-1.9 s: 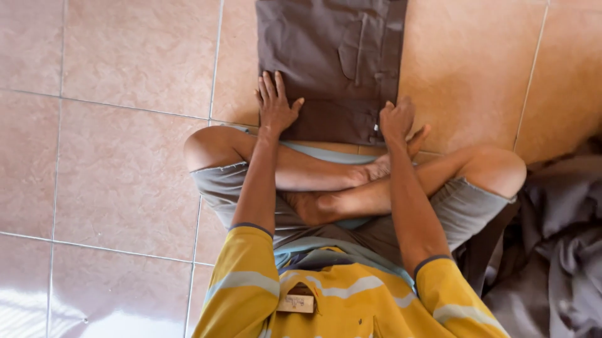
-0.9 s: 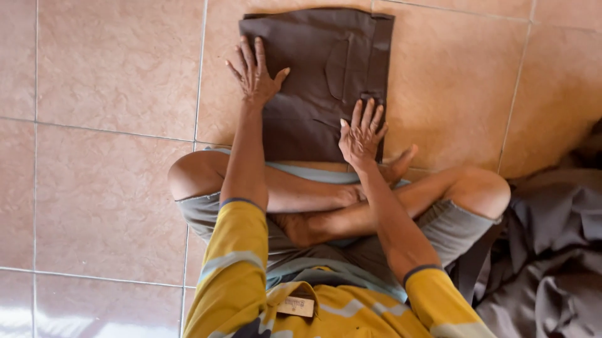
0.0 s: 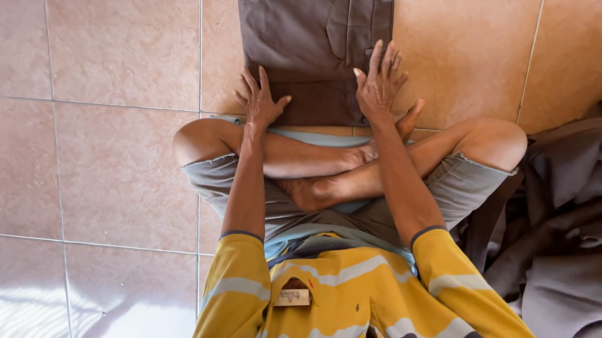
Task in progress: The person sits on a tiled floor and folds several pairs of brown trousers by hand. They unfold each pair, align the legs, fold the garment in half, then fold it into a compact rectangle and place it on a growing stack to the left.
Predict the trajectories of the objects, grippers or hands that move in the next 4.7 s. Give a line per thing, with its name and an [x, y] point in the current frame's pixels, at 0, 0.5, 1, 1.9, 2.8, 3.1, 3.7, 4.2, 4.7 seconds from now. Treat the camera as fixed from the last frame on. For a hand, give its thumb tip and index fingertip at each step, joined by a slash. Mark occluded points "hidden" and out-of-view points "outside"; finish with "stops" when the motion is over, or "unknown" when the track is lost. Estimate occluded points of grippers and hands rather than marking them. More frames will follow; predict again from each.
folded brown trousers: [318, 52] [318, 52] [320, 47] [157, 136] [54, 231] [112, 222] stops
left hand: [289, 97]/[258, 65] [261, 78]/[243, 71] [272, 71]/[251, 71] [106, 167]/[96, 164] [125, 246]/[96, 268] [126, 230]/[94, 245] [137, 196]/[101, 208] [345, 86]/[306, 28] outside
right hand: [360, 69]/[383, 46] [376, 69]/[402, 64] [371, 62]/[403, 58] [216, 72]/[222, 60] [129, 178]/[101, 162] [137, 189]/[109, 174] [152, 127]/[118, 92] [464, 99]/[519, 69] outside

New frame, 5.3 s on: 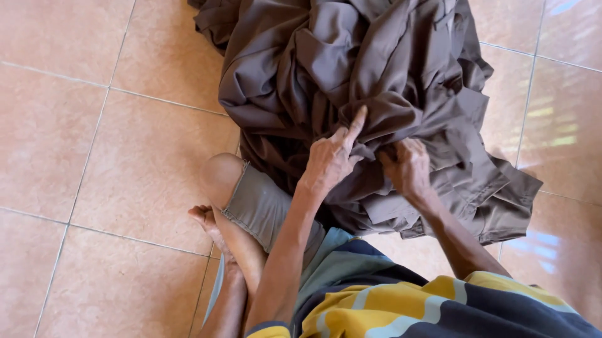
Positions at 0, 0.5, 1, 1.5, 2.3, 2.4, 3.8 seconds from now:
brown trousers: [362, 103] [324, 111] [122, 193] [131, 307] [133, 319] [148, 323] [149, 322]
left hand: [358, 160]/[361, 111] [290, 160]/[293, 150] [76, 282]/[55, 285] [183, 332]/outside [176, 305]/[166, 297] outside/[155, 320] outside
right hand: [381, 158]/[391, 151] [313, 180]/[326, 151] [155, 219]/[153, 214] [191, 312]/[174, 304] outside/[178, 323] outside [177, 261]/[166, 251]

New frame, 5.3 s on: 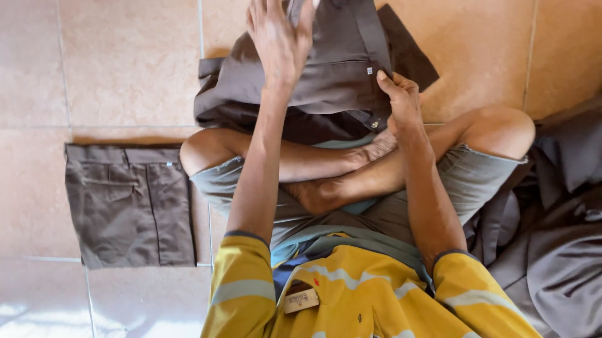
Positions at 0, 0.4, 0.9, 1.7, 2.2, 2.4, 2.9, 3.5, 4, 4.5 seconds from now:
brown trousers: [315, 70] [315, 73] [298, 74] [307, 79] [308, 79] [302, 78] [328, 96] [301, 99] [297, 85] [362, 32]
right hand: [378, 75]/[388, 87] [360, 97]/[382, 42] [344, 124]/[336, 119] [365, 103]/[380, 84] [397, 123]/[359, 106] [372, 106]/[386, 111] [385, 138]/[382, 126] [357, 114]/[351, 105] [260, 142]/[253, 129] [371, 96]/[381, 85]

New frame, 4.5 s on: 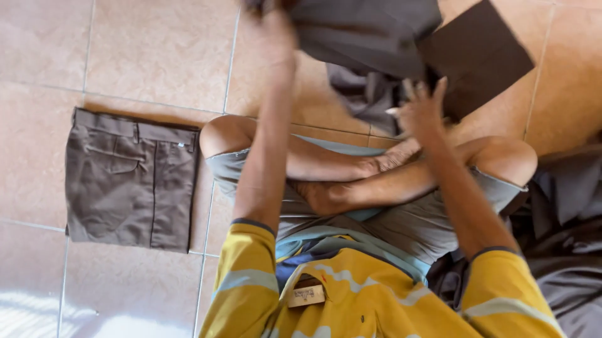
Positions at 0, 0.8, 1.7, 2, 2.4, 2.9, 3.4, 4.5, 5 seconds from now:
brown trousers: [395, 52] [364, 58] [356, 64] [357, 65] [365, 62] [365, 64] [362, 67] [359, 67] [356, 51]
left hand: [286, 23]/[270, 14] [212, 78]/[199, 88] [208, 79]/[210, 75] [204, 81]/[208, 76] [206, 83]/[208, 78] [208, 85]/[209, 85] [222, 89]/[211, 85] [212, 91]/[200, 85] [200, 61]/[202, 54]
right hand: [390, 113]/[400, 104] [434, 100]/[436, 105] [414, 94]/[420, 82] [409, 93]/[413, 83] [414, 80]/[408, 76] [382, 92]/[381, 90] [418, 112]/[412, 109] [430, 88]/[435, 77] [483, 66]/[482, 58]

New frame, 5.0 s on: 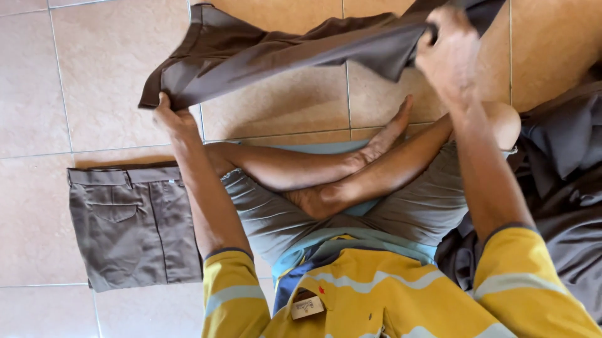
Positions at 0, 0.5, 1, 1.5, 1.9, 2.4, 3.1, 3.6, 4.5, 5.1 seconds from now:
brown trousers: [306, 52] [312, 70] [285, 50] [268, 68] [266, 66] [262, 55] [316, 75] [267, 74] [236, 85] [239, 77]
left hand: [163, 99]/[165, 91] [332, 93]/[314, 68] [236, 40]/[241, 28] [191, 46]/[193, 23] [171, 60]/[175, 42] [166, 60]/[167, 47] [305, 117]/[293, 92] [238, 123]/[224, 94] [216, 107]/[213, 106] [207, 112]/[211, 112]
right hand: [433, 35]/[429, 27] [374, 62]/[366, 56] [360, 42]/[367, 26] [363, 66]/[365, 68] [371, 29]/[369, 31] [403, 22]/[411, 5] [405, 81]/[412, 71] [400, 69]/[414, 65] [374, 87]/[391, 81] [396, 70]/[410, 39]

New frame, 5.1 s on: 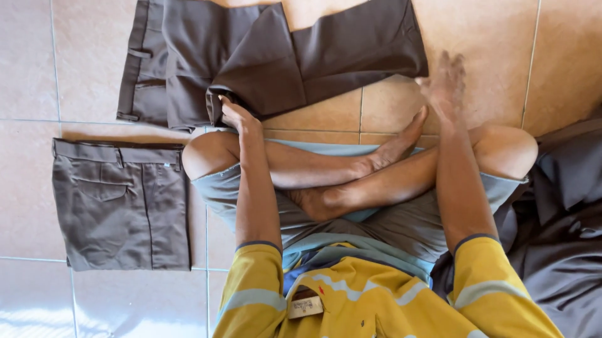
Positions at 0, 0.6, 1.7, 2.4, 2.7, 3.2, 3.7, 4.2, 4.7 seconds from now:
brown trousers: [259, 66] [263, 71] [294, 58] [315, 62] [327, 64] [323, 62] [315, 70] [297, 61] [297, 61]
left hand: [222, 98]/[224, 98] [153, 64]/[167, 55] [153, 85]/[168, 80] [392, 111]/[388, 84] [291, 110]/[282, 93] [294, 101]/[292, 92] [301, 127]/[300, 125] [251, 107]/[256, 83] [267, 88]/[251, 67]
right hand: [421, 82]/[440, 53] [387, 102]/[379, 110] [326, 100]/[327, 78] [483, 57]/[432, 60] [432, 62]/[438, 59] [463, 58]/[471, 57] [497, 59]/[493, 68] [439, 71]/[455, 77] [459, 64]/[468, 68]

